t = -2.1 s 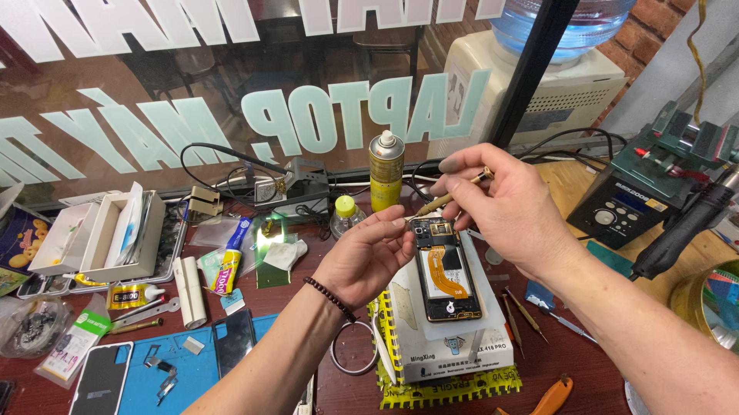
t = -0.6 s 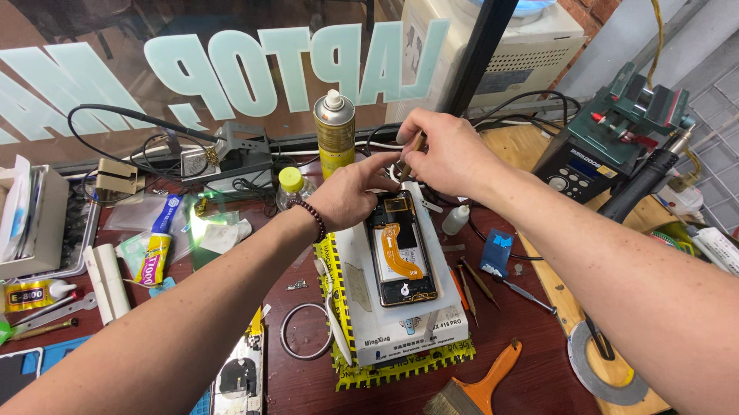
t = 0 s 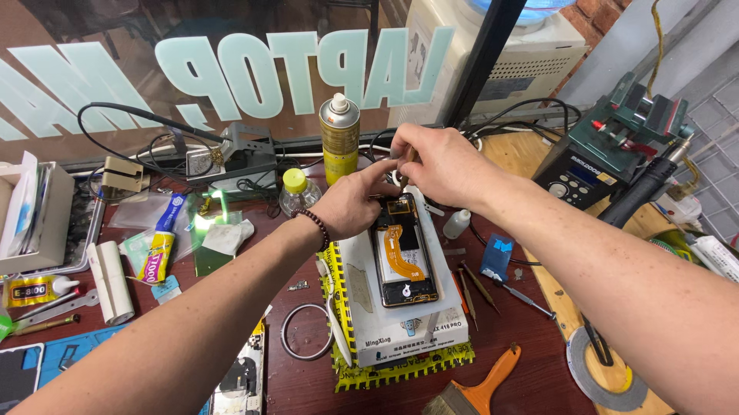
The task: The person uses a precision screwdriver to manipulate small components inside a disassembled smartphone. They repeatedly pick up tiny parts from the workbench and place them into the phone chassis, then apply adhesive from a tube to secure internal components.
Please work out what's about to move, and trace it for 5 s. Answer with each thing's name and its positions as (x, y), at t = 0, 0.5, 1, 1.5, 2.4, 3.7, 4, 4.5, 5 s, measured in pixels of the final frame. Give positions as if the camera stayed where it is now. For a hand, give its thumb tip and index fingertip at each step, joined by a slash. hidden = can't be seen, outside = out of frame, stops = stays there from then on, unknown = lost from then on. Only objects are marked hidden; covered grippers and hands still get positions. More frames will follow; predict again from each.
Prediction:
gold precision screwdriver: (404, 165) (410, 159) (402, 164) (400, 162) (430, 165) (419, 142) (419, 151) (420, 158) (420, 167)
left hand: (374, 205)/(404, 157) (392, 254)/(392, 246) (391, 257)/(393, 245) (293, 218)/(293, 214) (286, 208)/(286, 214) (338, 163)/(353, 148) (347, 162)/(358, 157) (357, 168)/(364, 167) (368, 178)/(372, 174)
right hand: (400, 164)/(400, 152) (405, 171)/(414, 156) (413, 166)/(410, 156) (405, 170)/(403, 153) (422, 158)/(426, 149) (412, 132)/(416, 116) (412, 139)/(416, 127) (414, 151)/(420, 133) (416, 164)/(417, 139)

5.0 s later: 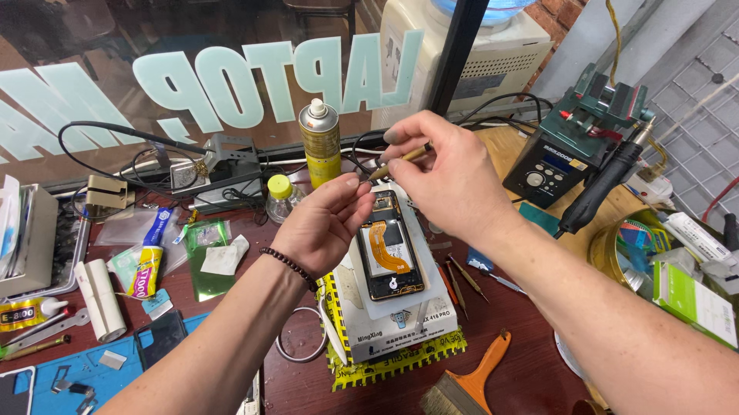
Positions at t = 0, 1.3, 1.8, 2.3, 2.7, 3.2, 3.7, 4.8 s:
gold precision screwdriver: (397, 163) (401, 157) (400, 159) (397, 158) (391, 160) (395, 156) (393, 159) (320, 219)
left hand: (350, 178)/(354, 174) (363, 200)/(397, 153) (394, 244)/(389, 230) (412, 256)/(393, 232) (409, 250)/(392, 240) (409, 251)/(394, 241) (405, 250)/(392, 236) (91, 358)/(85, 349)
right hand: (393, 160)/(392, 137) (399, 160)/(396, 147) (391, 166)/(405, 154) (388, 165)/(403, 150) (395, 163)/(398, 149) (395, 161)/(402, 140) (399, 155)/(398, 136) (313, 212)/(316, 203)

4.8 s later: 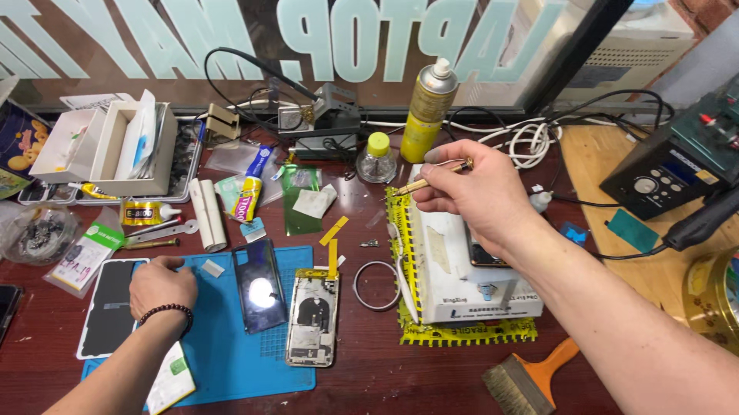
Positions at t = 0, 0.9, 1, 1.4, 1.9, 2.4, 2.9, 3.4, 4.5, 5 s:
gold precision screwdriver: (430, 178) (355, 176) (360, 174) (388, 167) (461, 184) (466, 182) (452, 150) (463, 156) (514, 206) (495, 211)
left hand: (187, 265)/(182, 257) (205, 271)/(202, 273) (202, 269)/(199, 271) (209, 242)/(204, 244) (309, 228)/(311, 225) (300, 228)/(303, 221) (363, 167)/(375, 160) (388, 168)/(397, 163) (435, 247)/(482, 199) (434, 247)/(477, 196)
right hand: (426, 169)/(427, 161) (352, 165)/(354, 162) (354, 165)/(356, 161) (386, 156)/(387, 151) (463, 170)/(464, 167) (468, 169)/(468, 167) (449, 136)/(450, 128) (463, 143)/(464, 131) (508, 206)/(501, 186) (494, 206)/(492, 188)

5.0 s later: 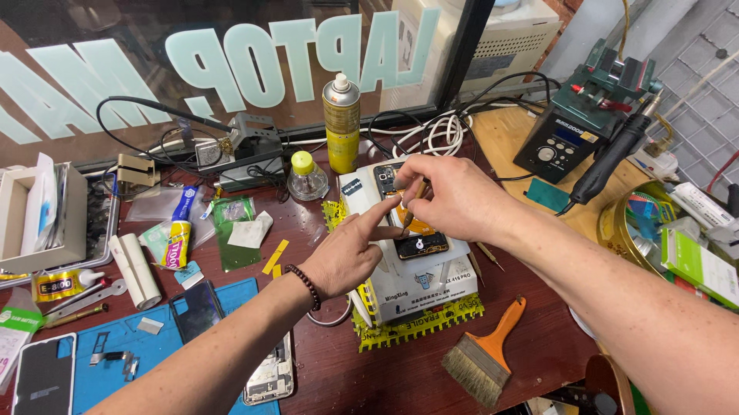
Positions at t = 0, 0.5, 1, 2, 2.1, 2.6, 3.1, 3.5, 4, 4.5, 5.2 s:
gold precision screwdriver: (413, 205) (410, 213) (401, 214) (401, 210) (401, 208) (400, 209) (411, 211) (408, 212) (405, 215) (419, 205) (444, 221)
left hand: (369, 251)/(397, 195) (370, 257)/(400, 201) (374, 246)/(370, 214) (368, 249)/(361, 251) (319, 258)/(316, 260) (247, 269)/(243, 264) (243, 265)/(241, 263) (285, 236)/(279, 228) (380, 247)/(380, 235) (376, 245)/(372, 231) (376, 255)/(378, 240)
right hand: (411, 201)/(407, 185) (408, 209)/(397, 190) (399, 220)/(401, 202) (392, 216)/(406, 199) (393, 218)/(406, 200) (391, 218)/(404, 201) (400, 221)/(406, 201) (394, 221)/(400, 200) (392, 224)/(402, 204) (412, 199)/(418, 191) (432, 216)/(435, 207)

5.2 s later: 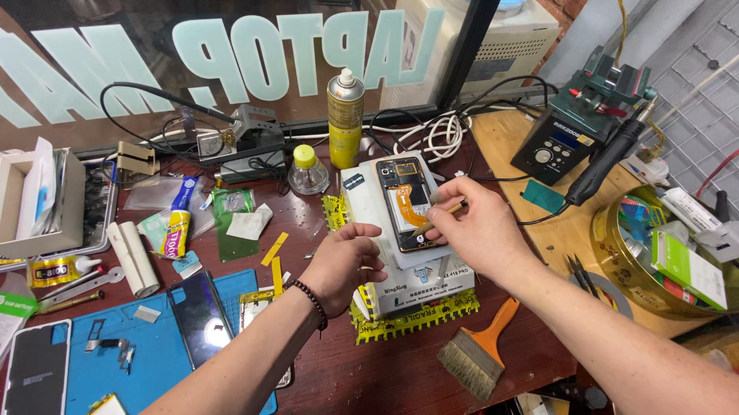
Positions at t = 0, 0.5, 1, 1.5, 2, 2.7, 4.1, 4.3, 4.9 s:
gold precision screwdriver: (443, 217) (437, 186) (433, 193) (405, 208) (398, 216) hidden (414, 214) (416, 210) (434, 184)
left hand: (375, 249)/(377, 235) (372, 221)/(377, 209) (381, 225)/(382, 215) (370, 260)/(398, 212) (371, 265)/(386, 221) (398, 248)/(384, 232) (274, 261)/(271, 256) (249, 277)/(256, 272) (260, 264)/(253, 263)
right hand: (432, 212)/(435, 203) (433, 176)/(432, 166) (428, 189)/(421, 172) (400, 210)/(391, 197) (393, 227)/(395, 210) (398, 227)/(404, 212) (405, 220)/(408, 203) (407, 212)/(411, 197) (430, 183)/(435, 177)

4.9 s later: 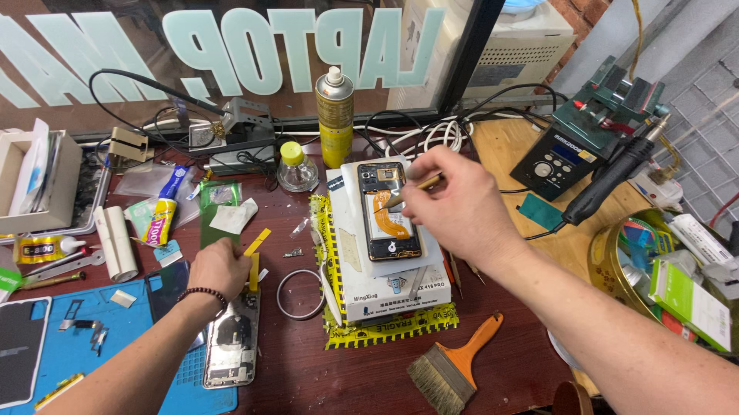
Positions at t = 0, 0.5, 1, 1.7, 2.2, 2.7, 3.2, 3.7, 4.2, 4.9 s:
gold precision screwdriver: (411, 191) (437, 163) (452, 170) (438, 187) (416, 206) (415, 208) (415, 208) (418, 208) (413, 205) (412, 204)
left hand: (245, 257)/(239, 255) (356, 186)/(361, 183) (376, 187)/(381, 187) (406, 221)/(408, 207) (371, 253)/(407, 211) (388, 236)/(360, 181) (392, 245)/(356, 190) (391, 245)/(354, 188) (394, 245)/(350, 187) (391, 245)/(344, 192)
right hand: (407, 190)/(413, 184) (437, 155)/(440, 137) (450, 159)/(452, 141) (433, 187)/(432, 172) (415, 209)/(412, 194) (408, 217)/(417, 198) (410, 217)/(413, 204) (407, 213)/(407, 195) (414, 212)/(415, 195) (410, 217)/(413, 198)

